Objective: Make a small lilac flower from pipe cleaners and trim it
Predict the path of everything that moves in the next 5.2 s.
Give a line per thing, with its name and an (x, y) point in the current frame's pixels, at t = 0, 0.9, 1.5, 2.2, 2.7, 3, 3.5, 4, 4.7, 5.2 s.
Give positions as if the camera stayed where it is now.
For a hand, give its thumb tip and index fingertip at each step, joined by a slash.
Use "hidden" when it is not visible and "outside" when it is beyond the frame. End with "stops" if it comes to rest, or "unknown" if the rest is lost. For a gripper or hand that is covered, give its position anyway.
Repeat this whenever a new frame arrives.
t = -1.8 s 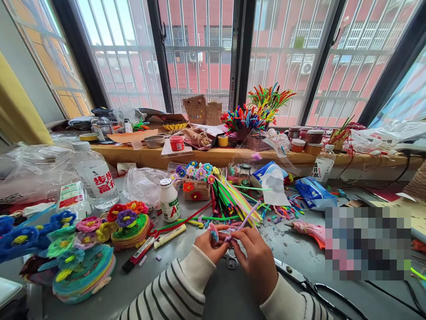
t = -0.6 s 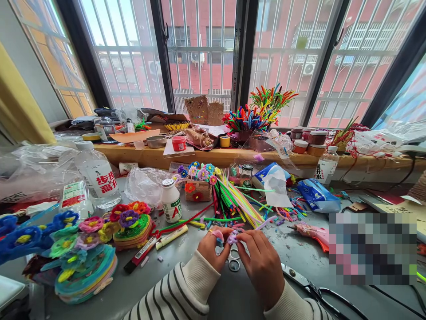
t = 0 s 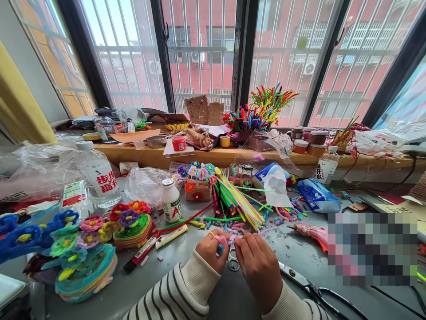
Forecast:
left hand: (227, 242)/(232, 238) (233, 238)/(232, 239) (231, 236)/(233, 238) (232, 245)/(231, 246) (235, 243)/(233, 254) (239, 251)/(240, 250) (238, 250)/(242, 254) (240, 248)/(239, 252) (241, 249)/(239, 246) (241, 247)/(239, 245)
right hand: (239, 244)/(236, 243) (243, 238)/(240, 232) (241, 241)/(240, 248) (233, 251)/(235, 260) (240, 247)/(235, 239) (242, 242)/(237, 242) (242, 244)/(235, 237) (244, 241)/(239, 242) stops

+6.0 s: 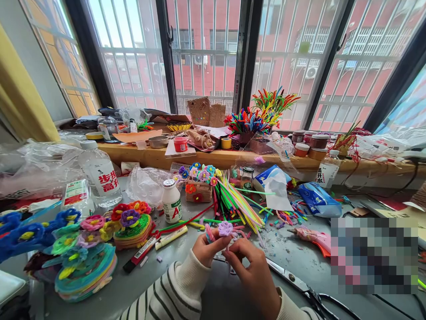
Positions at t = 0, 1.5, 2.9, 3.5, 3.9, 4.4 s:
lilac pipe cleaner flower: (226, 229) (231, 247) (234, 238) stops
left hand: (232, 239)/(234, 240) (234, 260)/(237, 264) (236, 246)/(231, 252) (236, 248)/(231, 255) (237, 249)/(229, 253) (241, 253)/(232, 257)
right hand: (226, 252)/(228, 264) (241, 250)/(235, 249) (248, 248)/(238, 240) (248, 251)/(240, 244) (246, 249)/(238, 237) (245, 250)/(237, 247)

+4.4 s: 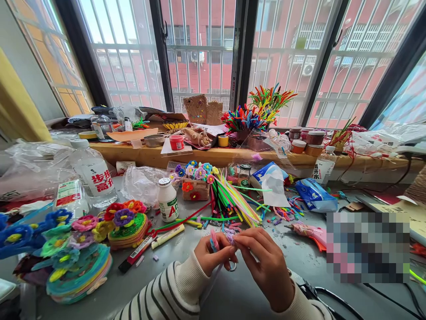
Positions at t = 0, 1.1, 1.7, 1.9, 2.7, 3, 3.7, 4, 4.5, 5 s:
left hand: (237, 249)/(228, 254) (237, 245)/(231, 252) (231, 243)/(236, 249) (232, 245)/(233, 248) (233, 244)/(227, 249) (233, 245)/(226, 247) (234, 245)/(228, 248) (233, 243)/(226, 247) (234, 246)/(233, 249) (235, 245)/(231, 249)

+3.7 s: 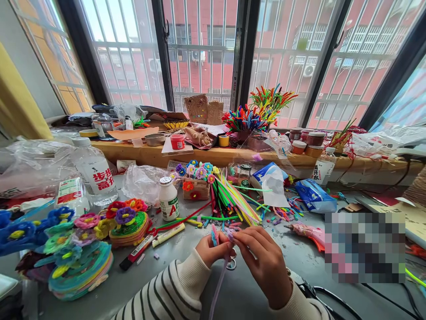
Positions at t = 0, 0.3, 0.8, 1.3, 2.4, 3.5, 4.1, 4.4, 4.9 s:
left hand: (234, 244)/(228, 247) (234, 242)/(227, 246) (234, 244)/(234, 248) (236, 244)/(231, 248) (232, 241)/(227, 247) (234, 239)/(235, 242) (234, 239)/(236, 245) (234, 240)/(236, 252) (233, 245)/(240, 241)

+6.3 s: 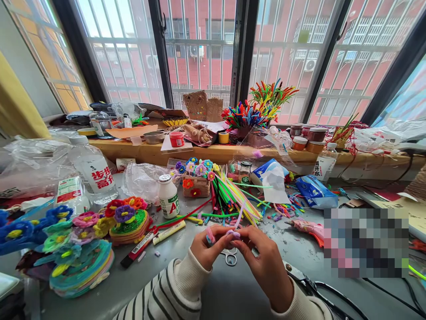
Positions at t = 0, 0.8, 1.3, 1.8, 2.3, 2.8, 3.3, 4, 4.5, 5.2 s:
lilac pipe cleaner flower: (234, 234) (235, 239) (234, 239) (232, 239) (233, 241) (232, 253) (232, 253) (222, 232) (215, 222) (234, 242)
left hand: (234, 237)/(235, 231) (237, 248)/(237, 238) (237, 248)/(235, 243) (237, 246)/(234, 236) (235, 250)/(236, 238) (235, 259)/(236, 251) (230, 257)/(232, 250) (228, 240)/(228, 234) (218, 229)/(217, 231) (234, 253)/(231, 251)
right hand: (236, 242)/(232, 239) (240, 239)/(234, 239) (238, 241)/(231, 240) (238, 242)/(234, 244) (239, 233)/(240, 241) (238, 239)/(236, 246) (244, 234)/(240, 240) (240, 235)/(238, 241) (235, 239)/(233, 240) (224, 251)/(225, 255)

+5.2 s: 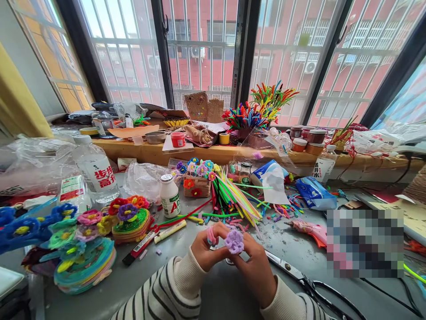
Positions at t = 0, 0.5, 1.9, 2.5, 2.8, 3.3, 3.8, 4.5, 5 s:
lilac pipe cleaner flower: (234, 241) (237, 241) (240, 230) (225, 247) (212, 234) (211, 236) (208, 230) (204, 238) (203, 248)
small silver scissors: (229, 260) (229, 260) (229, 260) (229, 260) (229, 260) (223, 249) (234, 255) (228, 242) (231, 248)
left hand: (234, 251)/(231, 250) (235, 247)/(235, 247) (231, 241)/(232, 240) (212, 248)/(218, 251) (198, 238)/(206, 238) (198, 237)/(205, 236) (195, 237)/(200, 233) (190, 238)/(194, 238) (187, 241)/(194, 242)
right hand: (225, 250)/(225, 254) (229, 248)/(226, 250) (245, 226)/(247, 241) (257, 220)/(258, 213) (255, 223)/(250, 218) (235, 256)/(230, 254) (246, 261)/(239, 258) (236, 255)/(232, 257) (239, 251)/(234, 250)

